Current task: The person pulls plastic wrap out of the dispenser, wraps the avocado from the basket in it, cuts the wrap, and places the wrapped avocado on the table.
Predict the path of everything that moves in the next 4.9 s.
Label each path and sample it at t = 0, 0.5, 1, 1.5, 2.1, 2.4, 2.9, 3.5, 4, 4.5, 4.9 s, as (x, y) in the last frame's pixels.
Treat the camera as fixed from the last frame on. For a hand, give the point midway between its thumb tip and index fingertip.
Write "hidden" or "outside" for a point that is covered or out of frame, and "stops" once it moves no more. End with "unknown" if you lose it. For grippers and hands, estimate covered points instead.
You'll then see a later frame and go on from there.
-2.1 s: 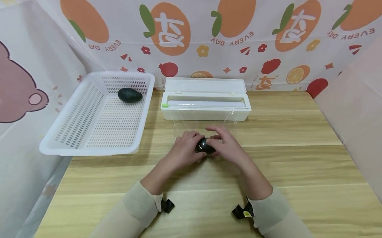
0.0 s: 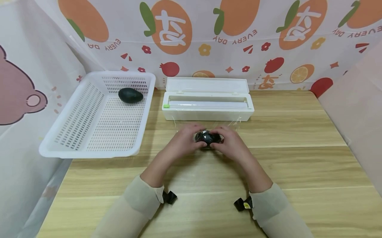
dark green avocado: (208, 138) (208, 137) (208, 135) (208, 134) (206, 132) (206, 131) (207, 129) (205, 129) stops
left hand: (196, 137) (198, 136) (196, 132) (196, 134) (195, 133) (195, 130) (195, 130) (194, 129) (187, 123) (193, 127) (193, 126)
right hand: (200, 140) (206, 131) (199, 135) (200, 129) (199, 130) (199, 129) (202, 125) (196, 131) (197, 129) (197, 128) (205, 121)

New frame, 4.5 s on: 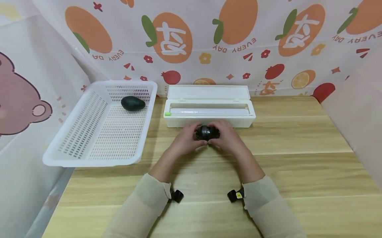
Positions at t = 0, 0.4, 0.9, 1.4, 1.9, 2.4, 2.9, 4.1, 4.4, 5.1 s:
dark green avocado: (207, 132) (206, 132) (206, 131) (207, 131) (208, 130) (207, 130) (207, 129) (207, 131) (208, 132) (216, 132)
white plastic wrap dispenser: (209, 110) (209, 110) (209, 110) (209, 110) (209, 110) (209, 110) (209, 110) (209, 110) (213, 111) (218, 111)
left hand: (194, 133) (194, 133) (194, 131) (191, 132) (195, 129) (194, 129) (193, 129) (162, 113) (164, 113) (171, 114)
right hand: (198, 135) (206, 128) (200, 135) (202, 131) (203, 131) (204, 125) (202, 128) (202, 130) (204, 131) (213, 131)

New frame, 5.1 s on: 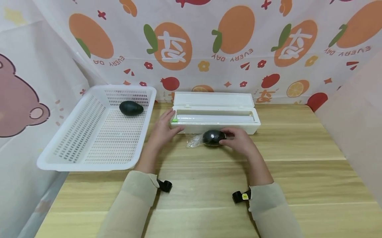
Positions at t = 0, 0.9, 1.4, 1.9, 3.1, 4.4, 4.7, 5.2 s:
green slide cutter: (175, 120) (175, 120) (164, 121) hidden hidden hidden hidden hidden
right hand: (210, 137) (172, 123) (162, 122) (164, 122) (186, 122) (203, 122) (209, 122) (221, 122)

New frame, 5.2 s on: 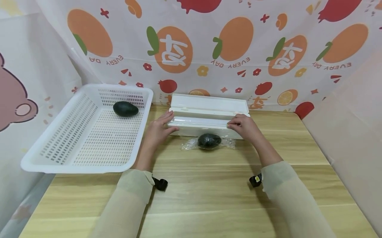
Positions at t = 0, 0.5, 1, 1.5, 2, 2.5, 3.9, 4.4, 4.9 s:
clear plastic wrap sheet: (208, 141) (208, 141) (208, 141) (208, 141) (208, 141) (206, 142) (212, 142) (212, 143) (218, 142)
left hand: (166, 121) (166, 121) (166, 121) (166, 121) (167, 122) (168, 125) (200, 146) (199, 142) (202, 138)
right hand: (217, 126) (232, 127) (240, 127) (222, 130) (215, 136) (206, 139) (205, 145) (206, 142) (212, 134)

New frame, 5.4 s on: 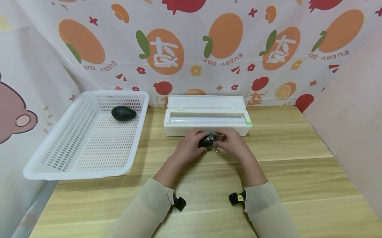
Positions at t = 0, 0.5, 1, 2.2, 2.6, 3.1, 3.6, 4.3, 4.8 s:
dark green avocado: (208, 141) (209, 139) (210, 128) (205, 129) (205, 132) (202, 134) stops
clear plastic wrap sheet: (211, 143) (210, 139) (210, 129) (205, 135) (207, 136) (205, 138) (205, 137) (204, 138) (203, 135)
left hand: (198, 141) (198, 139) (198, 129) (193, 126) (199, 126) (197, 123) (194, 122) (200, 124) (196, 123)
right hand: (204, 139) (205, 139) (206, 123) (194, 134) (198, 133) (196, 128) (192, 132) (198, 128) (191, 134)

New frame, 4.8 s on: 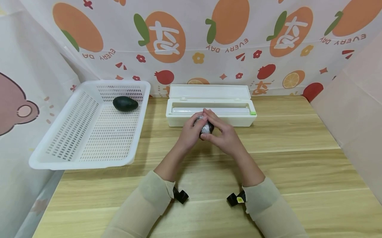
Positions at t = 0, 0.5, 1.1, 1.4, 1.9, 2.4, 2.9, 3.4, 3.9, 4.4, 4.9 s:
right hand: (192, 125) (194, 123) (196, 123) (195, 121) (195, 124) (197, 122) (200, 119) (196, 119) (192, 125) stops

